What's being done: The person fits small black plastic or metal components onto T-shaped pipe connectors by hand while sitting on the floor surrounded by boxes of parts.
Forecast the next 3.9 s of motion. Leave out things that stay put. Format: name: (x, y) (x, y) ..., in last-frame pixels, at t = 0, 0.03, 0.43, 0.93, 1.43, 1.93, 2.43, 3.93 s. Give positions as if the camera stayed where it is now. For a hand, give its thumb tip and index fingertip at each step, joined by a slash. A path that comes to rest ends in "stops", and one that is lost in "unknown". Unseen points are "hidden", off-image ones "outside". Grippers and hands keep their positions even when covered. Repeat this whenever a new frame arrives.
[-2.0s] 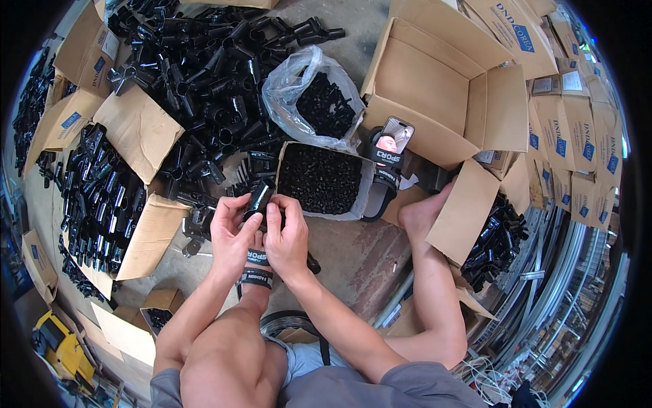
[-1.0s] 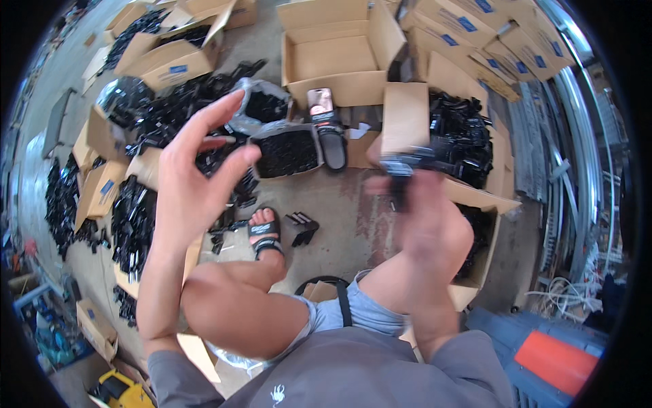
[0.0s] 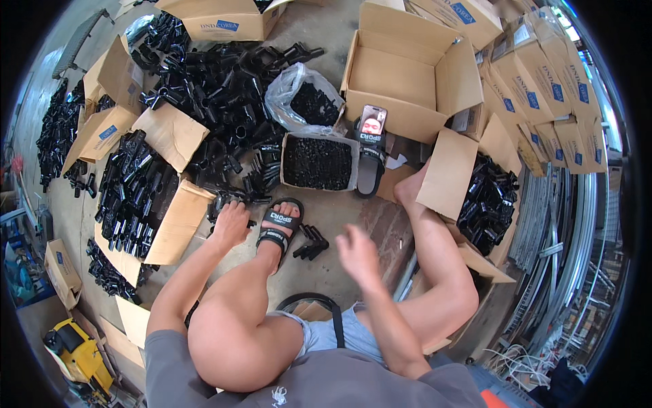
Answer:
black pipe connector half: hidden hidden hidden (273, 213) (280, 205) (277, 208) (279, 210) (258, 191)
black pipe connector half: hidden hidden (316, 244) (315, 247) (316, 237) (291, 196) (290, 202) (265, 193)
left hand: (248, 230)/(245, 220) (249, 230)/(245, 220) (255, 227)/(253, 222) (262, 197)/(276, 207) (273, 203)/(284, 201) (285, 215)/(285, 189) (284, 218)/(284, 189) (254, 190)/(256, 182)
right hand: (346, 238)/(353, 228) (332, 238)/(340, 229) (321, 251)/(329, 240) (320, 250)/(327, 245) (311, 244)/(318, 235) (289, 201)/(292, 196) (292, 206)/(292, 203) (316, 115)/(315, 112)

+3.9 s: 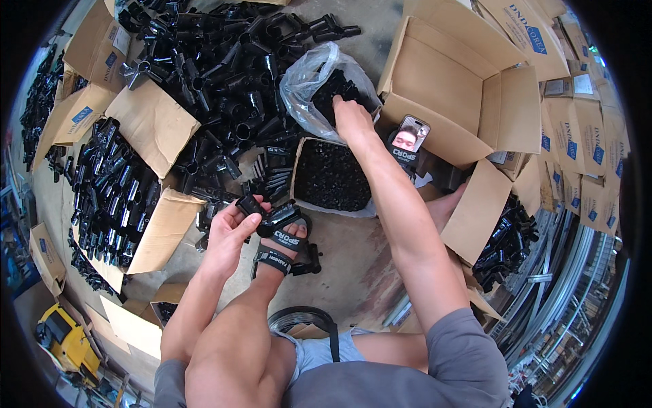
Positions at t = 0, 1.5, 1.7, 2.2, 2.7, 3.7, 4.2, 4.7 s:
black pipe connector half: (263, 214) (275, 203) (276, 205) (281, 209) (283, 210) (269, 214) (278, 210) (275, 200)
black pipe connector half: (271, 217) (284, 204) (284, 206) (288, 210) (289, 210) (270, 217) (282, 214) (278, 201)
left hand: (258, 215)/(259, 199) (266, 204)/(266, 183) (268, 208)/(267, 185) (278, 220)/(272, 190) (279, 223)/(270, 193) (260, 211)/(269, 209) (273, 209)/(275, 202) (271, 206)/(267, 194)
right hand: (342, 110)/(339, 105) (306, 208)/(303, 201) (307, 209)/(305, 204) (310, 219)/(300, 211) (314, 217)/(304, 210) (334, 185)/(341, 179) (333, 192)/(333, 187) (284, 207)/(287, 197)

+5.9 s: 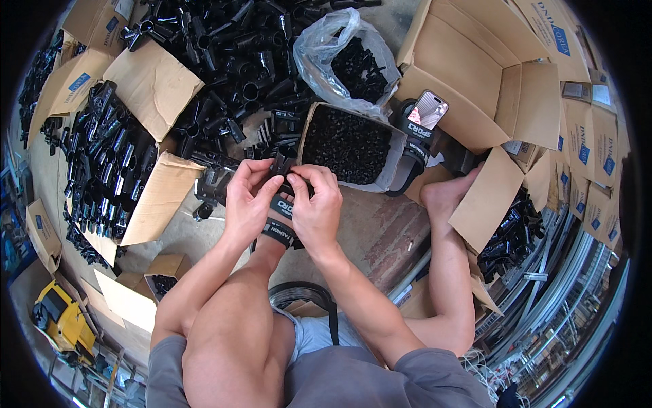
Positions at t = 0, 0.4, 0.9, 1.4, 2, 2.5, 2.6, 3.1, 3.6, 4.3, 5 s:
black pipe connector half: (282, 169) (281, 167) (281, 167) (282, 166) (283, 166) (282, 171) (281, 171) (277, 172) (276, 172) (287, 176) (292, 180)
black pipe connector half: (285, 170) (284, 168) (284, 168) (285, 167) (286, 167) (285, 176) (284, 175) (281, 177) (280, 176) (294, 180) (300, 182)
left hand: (279, 178)/(273, 165) (279, 177)/(272, 163) (277, 175)/(271, 161) (278, 173)/(272, 159) (279, 175)/(273, 161) (275, 177)/(268, 162) (274, 178)/(268, 163) (273, 178)/(266, 164) (273, 179)/(266, 165) (285, 180)/(283, 160) (289, 191)/(281, 164)
right hand: (292, 176)/(296, 172) (293, 175)/(295, 175) (289, 177)/(294, 174) (291, 175)/(297, 170) (295, 172)/(297, 171) (419, 105)/(456, 116) (414, 104)/(449, 112) (414, 104)/(448, 111) (413, 104)/(447, 111) (302, 189)/(314, 162) (320, 186)/(320, 171)

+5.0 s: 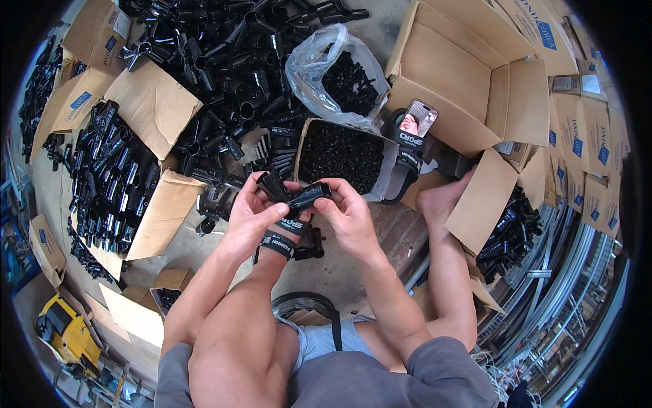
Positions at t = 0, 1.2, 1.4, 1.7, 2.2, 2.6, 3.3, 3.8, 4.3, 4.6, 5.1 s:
black pipe connector half: (289, 194) (268, 185) (271, 182) (269, 178) (266, 176) (266, 177) (277, 184) (281, 189) (295, 200) (294, 197) (280, 196)
black pipe connector half: (296, 196) (274, 186) (277, 183) (275, 178) (271, 176) (272, 177) (283, 185) (287, 189) (297, 199) (296, 196) (282, 198)
left hand: (287, 205)/(278, 179) (270, 190)/(264, 172) (269, 187)/(265, 172) (266, 183)/(266, 171) (260, 182)/(260, 171) (266, 186)/(253, 169) (282, 202)/(254, 172) (287, 207)/(259, 174) (293, 222)/(290, 187) (287, 201)/(294, 187) (269, 194)/(277, 188)
right hand: (316, 198)/(315, 184) (372, 103)/(376, 101) (361, 156)/(352, 140) (312, 192)/(304, 181) (293, 184)/(299, 177) (290, 186)/(291, 180) (302, 191)/(300, 187) (305, 196)/(301, 190) (303, 192)/(296, 194) (297, 190)/(296, 191) (356, 91)/(358, 89)

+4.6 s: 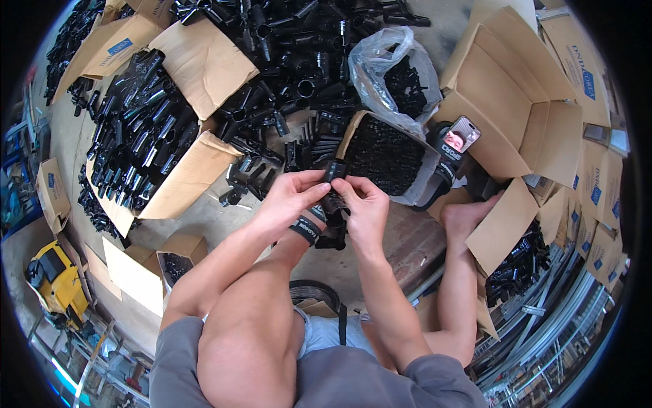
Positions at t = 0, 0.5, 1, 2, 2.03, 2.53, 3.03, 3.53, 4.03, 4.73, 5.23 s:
black pipe connector half: (334, 184) (319, 180) (316, 177) (334, 179) (334, 179) (333, 167) (330, 166) (331, 160) (324, 161) stops
black pipe connector half: (336, 184) (321, 183) (319, 181) (338, 184) (338, 184) (336, 168) (333, 167) (334, 162) (326, 163) stops
left hand: (328, 187)/(336, 175) (309, 177)/(317, 172) (308, 176)/(309, 166) (328, 178)/(323, 160) (328, 178)/(323, 160) (328, 180)/(325, 161) (327, 180)/(320, 163) (324, 180)/(317, 160) (321, 181)/(313, 163) (327, 174)/(320, 158) (328, 175)/(320, 159)
right hand: (339, 178)/(337, 178) (408, 94)/(410, 92) (381, 151)/(384, 143) (371, 172)/(368, 167) (363, 176)/(363, 168) (344, 177)/(346, 173) (339, 180)/(344, 174) (339, 179)/(345, 172) (337, 173)/(343, 165) (336, 175)/(344, 170) (340, 169)/(344, 166)

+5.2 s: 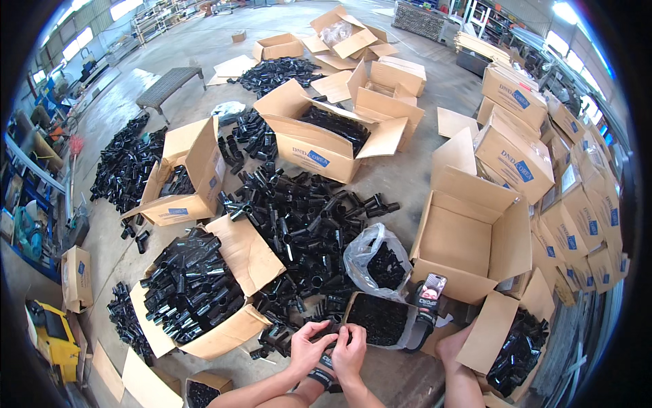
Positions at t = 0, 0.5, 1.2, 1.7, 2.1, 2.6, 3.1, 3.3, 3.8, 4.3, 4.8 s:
black pipe connector half: (333, 328) (331, 328) (340, 335) (363, 369) hidden hidden hidden hidden hidden hidden hidden
black pipe connector half: (335, 329) (333, 329) (342, 336) (365, 370) hidden hidden hidden hidden hidden hidden hidden
black pipe connector half: hidden hidden hidden hidden hidden (277, 334) (291, 333) (296, 341) (323, 345) (334, 349) (334, 357)
black pipe connector half: hidden hidden hidden hidden (348, 380) (348, 380) (348, 380) (348, 380) (355, 381) (345, 347) (347, 353)
left hand: (335, 335)/(329, 325) (333, 335)/(326, 326) (336, 344)/(334, 334) (344, 362)/(357, 359) (303, 346)/(299, 337) (286, 358)/(290, 352) (297, 339)/(295, 343) (290, 328)/(302, 342) (316, 342)/(325, 344) (341, 360)/(341, 353) (340, 370)/(341, 358)
right hand: (343, 330)/(345, 329) (337, 334)/(341, 330) (345, 342)/(348, 339) (362, 382)/(367, 379) (515, 394)/(513, 403) outside (518, 382)/(517, 378) (373, 384)/(378, 377) (362, 385)/(367, 382) (344, 359)/(348, 346) (343, 361)/(346, 354)

